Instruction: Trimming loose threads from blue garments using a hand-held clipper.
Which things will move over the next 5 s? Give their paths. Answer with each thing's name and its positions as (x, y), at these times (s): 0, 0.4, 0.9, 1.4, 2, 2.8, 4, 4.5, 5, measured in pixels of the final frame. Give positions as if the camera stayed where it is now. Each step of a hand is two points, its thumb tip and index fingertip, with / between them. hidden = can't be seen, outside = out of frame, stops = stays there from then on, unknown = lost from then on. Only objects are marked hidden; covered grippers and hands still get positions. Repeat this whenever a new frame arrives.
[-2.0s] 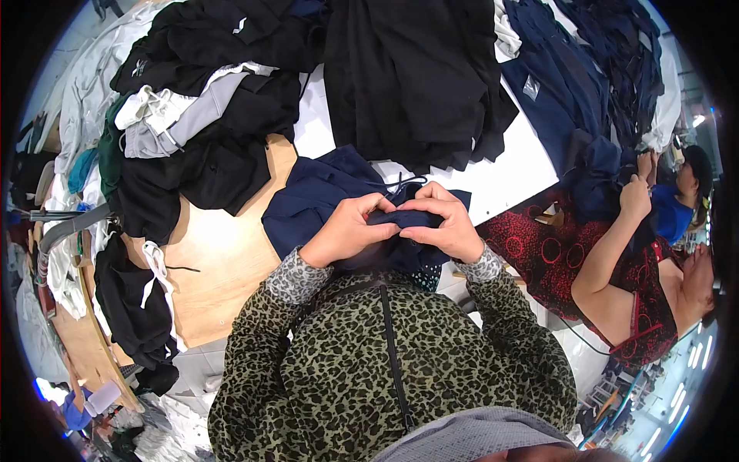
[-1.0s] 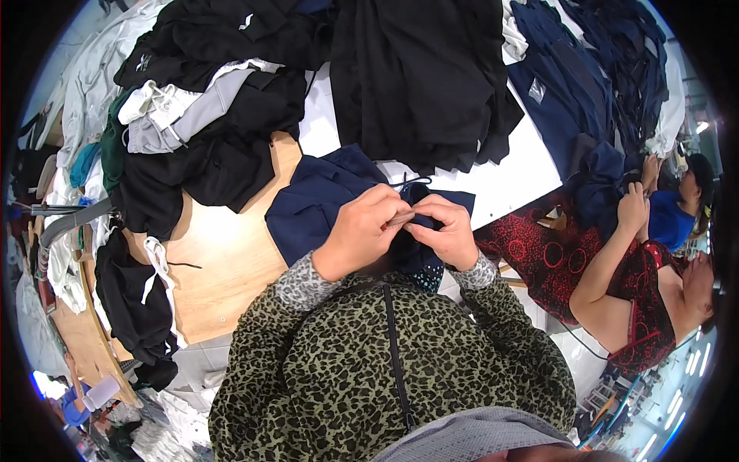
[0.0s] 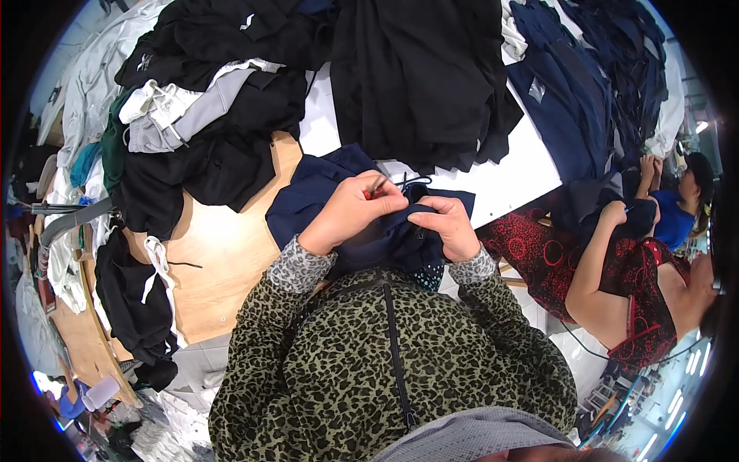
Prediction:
navy blue shorts: (375, 237) (379, 232) (332, 199) (338, 207) (332, 179) (308, 177) (306, 184) (303, 184) (289, 173)
metal thread clipper: (376, 187) (281, 172) (159, 162) (167, 194) (236, 206) (344, 227) (239, 178) (217, 197) (349, 158)
left hand: (401, 203)/(397, 199) (382, 208)/(386, 191) (202, 154)/(196, 143) (193, 179)/(188, 168) (210, 138)/(196, 127) (360, 228)/(355, 215) (246, 159)/(244, 169) (220, 176)/(221, 185) (341, 167)/(339, 154)
right hand: (414, 216)/(410, 215) (415, 224)/(404, 200) (435, 218)/(436, 205) (492, 160)/(455, 195) (428, 140)/(436, 113) (422, 208)/(424, 204) (355, 190)/(358, 185) (360, 190)/(364, 178) (337, 233)/(335, 227)

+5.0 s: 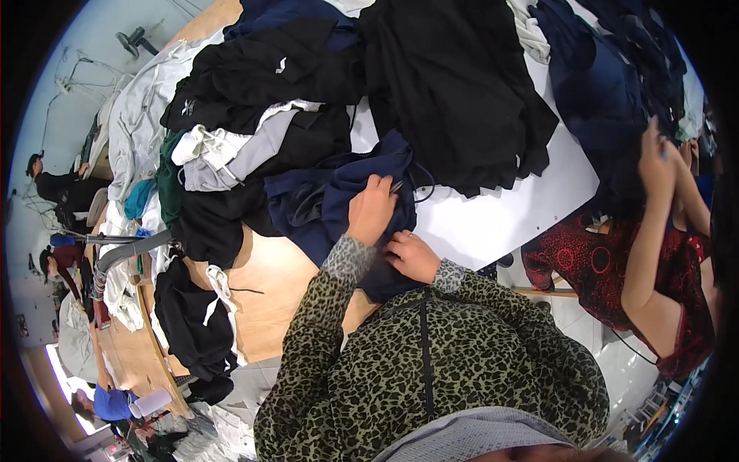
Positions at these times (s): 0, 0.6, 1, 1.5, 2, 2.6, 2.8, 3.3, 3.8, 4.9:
navy blue shorts: (341, 206) (344, 237) (325, 225) (334, 237) (349, 226) (362, 226) (363, 230) (365, 231) (366, 227) (353, 224)
metal thread clipper: (395, 187) (269, 251) (340, 241) (302, 259) (357, 259) (315, 262) (318, 259) (309, 249) (294, 243) (432, 252)
left hand: (388, 197)/(385, 184) (278, 235)/(277, 234) (351, 250)/(336, 240) (317, 251)/(315, 242) (373, 257)/(376, 257) (318, 246)/(325, 243) (321, 245)/(327, 244) (321, 239)/(323, 236) (306, 233)/(311, 231) (420, 253)/(425, 240)
right hand: (390, 258)/(387, 252) (397, 236)/(396, 214) (391, 274)/(384, 269) (397, 263)/(394, 262) (398, 236)/(395, 243) (468, 198)/(453, 193) (466, 200)/(451, 195) (465, 202)/(452, 200) (464, 200)/(454, 200) (431, 227)/(427, 233)

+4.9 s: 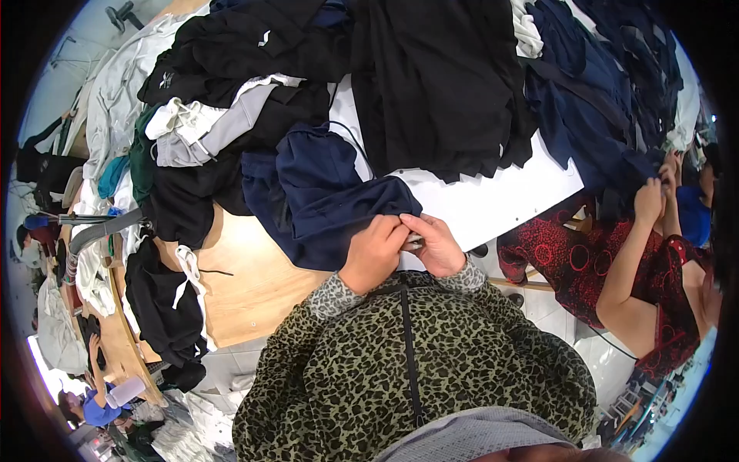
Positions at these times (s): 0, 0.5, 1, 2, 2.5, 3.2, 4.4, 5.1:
navy blue shorts: (329, 206) (330, 207) (346, 197) (342, 212) (345, 213) (333, 203) (357, 221) (381, 227)
metal thread clipper: (411, 239) (396, 254) (366, 242) (312, 220) (281, 220) (237, 220) hidden (346, 280)
left hand: (399, 239)/(405, 226) (387, 251)/(398, 233) (348, 219)/(347, 210) (327, 212)/(329, 216) (305, 206)/(309, 199) (242, 198)/(246, 186) (279, 200)/(275, 195) (350, 238)/(359, 235)
right hand: (412, 213)/(407, 219) (430, 196)/(405, 194) (427, 200)/(407, 195) (437, 223)/(425, 207) (492, 200)/(497, 185) (293, 145)/(295, 122) (404, 243)/(414, 226) (406, 243)/(399, 220)

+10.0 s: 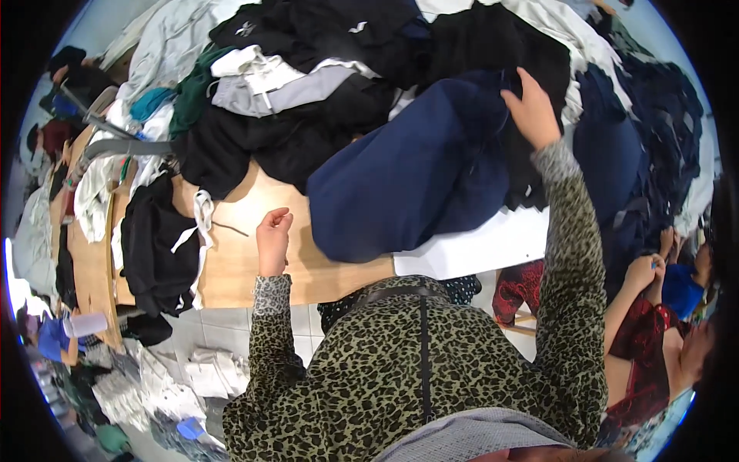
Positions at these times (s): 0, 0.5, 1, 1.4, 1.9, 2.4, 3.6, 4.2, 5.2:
navy blue shorts: (416, 171) (379, 183) (385, 183) (404, 182) (404, 185) (405, 177) (403, 192) (402, 195) (371, 204)
metal thread clipper: hidden (319, 249) hidden hidden hidden (365, 195) (330, 230) (333, 226) (285, 248)
left hand: (292, 215)/(290, 211) (327, 215)/(327, 220) (321, 236)/(316, 220) (364, 215)/(360, 205) (377, 210)/(376, 193) (376, 213)/(379, 203) (327, 188)/(333, 184) (321, 190)/(325, 183) (266, 222)/(268, 221)
right hand: (503, 87)/(514, 69) (388, 234)/(389, 218) (422, 199)/(410, 198) (462, 202)/(451, 196) (461, 199)/(446, 196) (399, 227)/(422, 189) (475, 201)/(471, 189) (479, 199)/(474, 189) (432, 200)/(441, 184)

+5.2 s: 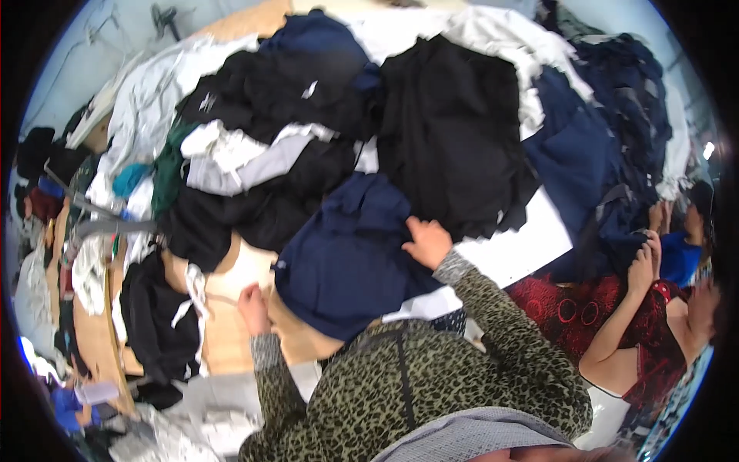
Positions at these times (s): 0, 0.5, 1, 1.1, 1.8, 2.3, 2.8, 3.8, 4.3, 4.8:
navy blue shorts: (352, 256) (469, 235) (484, 108) (477, 113) (478, 104) stops
metal thread clipper: (279, 308) (263, 318) (265, 315) (263, 316) (270, 324) (271, 321) (266, 316) (334, 342) (363, 252) hidden
pile of black and navy garments: (294, 75) (294, 75) (294, 75) (294, 75) (289, 86) (277, 104) (268, 136) (275, 165) stops
navy blue shorts: hidden hidden hidden hidden hidden hidden (270, 167) (329, 210) (411, 273) (417, 285)
left hand: (258, 285)/(259, 283) (247, 291)/(251, 279) (248, 287)/(254, 275) (250, 284)/(257, 272) (252, 292)/(259, 280) (255, 295)/(260, 282) (247, 295)/(250, 287) (322, 323)/(336, 307) (392, 266)/(391, 224) (422, 264)/(414, 258)
right hand: (409, 243)/(415, 226) (615, 163)/(620, 127) (458, 14)/(460, 9) (446, 61)/(455, 42) (341, 78)/(363, 45) (310, 109)/(303, 102) (257, 225)/(244, 200) (369, 193)/(365, 178) (429, 233)/(418, 208) (448, 289)/(427, 250)

